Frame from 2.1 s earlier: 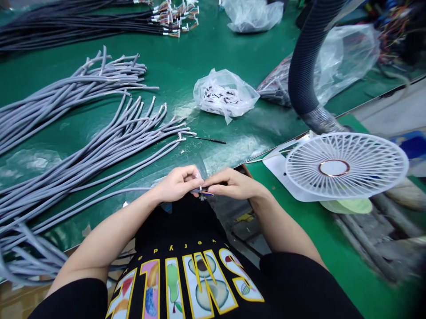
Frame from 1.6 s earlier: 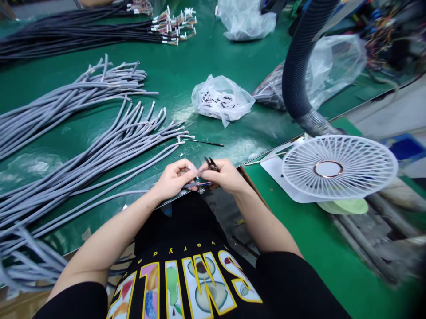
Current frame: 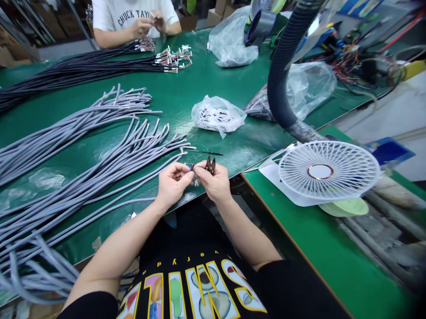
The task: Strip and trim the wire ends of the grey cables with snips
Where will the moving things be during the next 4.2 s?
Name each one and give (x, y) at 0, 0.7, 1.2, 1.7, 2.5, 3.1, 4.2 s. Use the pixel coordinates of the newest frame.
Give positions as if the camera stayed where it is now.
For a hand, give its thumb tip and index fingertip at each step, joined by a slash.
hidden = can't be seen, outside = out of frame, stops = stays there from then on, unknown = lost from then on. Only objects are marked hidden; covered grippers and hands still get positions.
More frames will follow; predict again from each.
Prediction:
grey cable: (103, 211) (101, 215) (102, 216) (103, 214) (101, 219) (95, 225) (97, 215)
black snips: (210, 166) (205, 162) (207, 164) (207, 162) (208, 163) (210, 175) (196, 186)
left hand: (196, 172)/(188, 172) (188, 169)/(180, 168) (194, 171)/(185, 171) (191, 171)/(185, 171) (195, 178)/(196, 176) (198, 184)/(195, 178) (196, 191)/(187, 198)
right hand: (194, 167)/(194, 170) (192, 165)/(194, 169) (195, 165)/(195, 170) (195, 164)/(196, 168) (196, 166)/(196, 170) (195, 176)/(197, 180) (197, 191)/(187, 181)

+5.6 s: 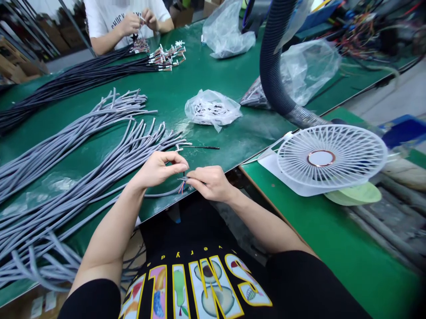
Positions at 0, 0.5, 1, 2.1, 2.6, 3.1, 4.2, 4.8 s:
grey cable: (103, 209) (107, 208) (103, 210) (72, 237) hidden hidden hidden hidden
black snips: (188, 178) (195, 145) (212, 156) (212, 160) (183, 154) (205, 138) stops
thin black pick tool: (206, 148) (206, 148) (206, 148) (206, 148) (206, 148) (206, 148) (205, 147) (196, 160)
grey cable: (110, 193) (110, 193) (110, 193) (110, 193) (110, 193) (110, 193) (100, 214) (96, 208)
left hand: (188, 167)/(186, 169) (178, 146)/(178, 143) (190, 174)/(189, 175) (166, 197)/(167, 194) unknown
right hand: (187, 180)/(185, 180) (184, 141)/(189, 150) (201, 157)/(203, 164) (202, 149)/(195, 157) (186, 153)/(185, 155) (207, 140)/(207, 136) (209, 151)/(204, 150) (202, 165)/(195, 160)

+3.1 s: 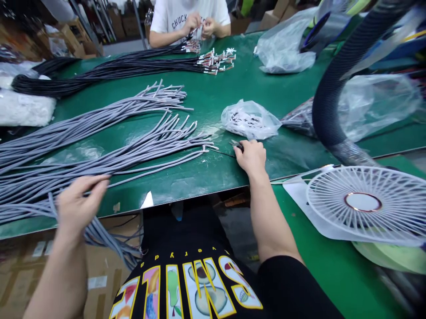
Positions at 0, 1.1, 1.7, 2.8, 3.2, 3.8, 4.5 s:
thin black pick tool: (224, 153) (233, 155) (224, 164) (222, 164) (219, 165) stops
grey cable: (140, 175) (129, 183) (133, 175) stops
right hand: (235, 148)/(237, 144) (236, 159)/(231, 157) (227, 170)/(221, 163) (226, 169)/(219, 165) (221, 168)/(215, 169) (222, 167)/(216, 164) (219, 166)/(215, 169)

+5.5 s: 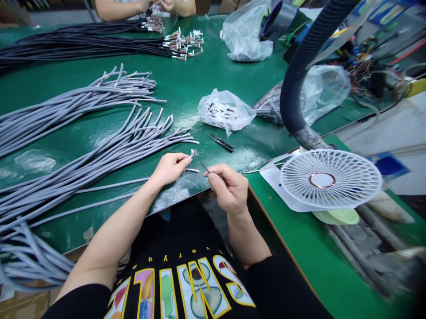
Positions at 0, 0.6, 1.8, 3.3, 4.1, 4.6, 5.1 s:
thin black pick tool: (206, 169) (202, 164) (199, 165) (205, 164) (202, 162) (195, 158) (194, 158)
left hand: (192, 159)/(191, 167) (193, 158)/(193, 166) (194, 160)/(194, 168) (191, 163)/(193, 165) (184, 150)/(186, 158) stops
right hand: (207, 170)/(201, 174) (203, 166)/(200, 171) (200, 166)/(199, 172) (207, 167)/(206, 171) (205, 166)/(199, 165) (198, 162)/(191, 161) (197, 161)/(191, 162)

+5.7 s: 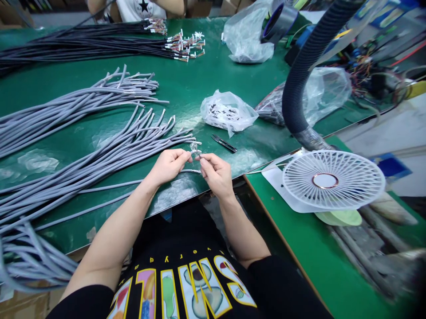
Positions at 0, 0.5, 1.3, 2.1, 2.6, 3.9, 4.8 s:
thin black pick tool: (199, 157) (198, 160) (210, 165) (210, 165) (210, 166) (208, 170) (204, 182)
left hand: (192, 151)/(191, 163) (192, 150)/(190, 161) (192, 154)/(191, 162) (198, 162)/(197, 166) (198, 165)/(199, 166) (200, 168)/(198, 164) (195, 163)/(204, 153)
right hand: (200, 159)/(195, 161) (199, 162)/(194, 164) (210, 166)/(202, 169) (215, 168)/(208, 166) (215, 169)/(208, 167) (207, 170)/(202, 173) (206, 182)/(200, 184)

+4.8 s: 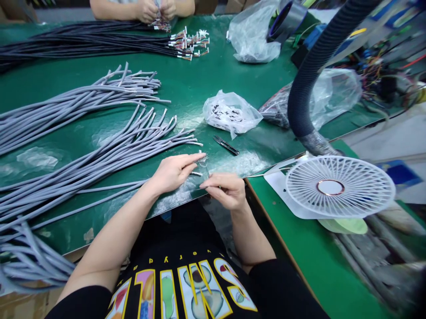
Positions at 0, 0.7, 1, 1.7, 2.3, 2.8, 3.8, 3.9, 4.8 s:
thin black pick tool: (204, 185) (201, 166) (209, 168) (210, 168) (205, 168) (211, 159) (222, 164) (224, 164) (225, 151)
grey cable: (97, 203) (95, 203) (95, 204) (94, 204) (95, 203) (89, 212) stops
left hand: (195, 165)/(205, 155) (193, 161)/(196, 141) (195, 161)/(196, 140) (195, 160)/(194, 138) (196, 175)/(203, 145) (196, 179)/(200, 142) (198, 166)/(197, 154) (198, 165)/(197, 151) (197, 164)/(198, 144)
right hand: (206, 186)/(199, 187) (195, 167)/(190, 166) (206, 169)/(200, 163) (204, 168)/(202, 164) (203, 168)/(202, 173) (198, 174)/(195, 175) (202, 160)/(198, 159) (199, 160)/(197, 163) (205, 149)/(193, 158)

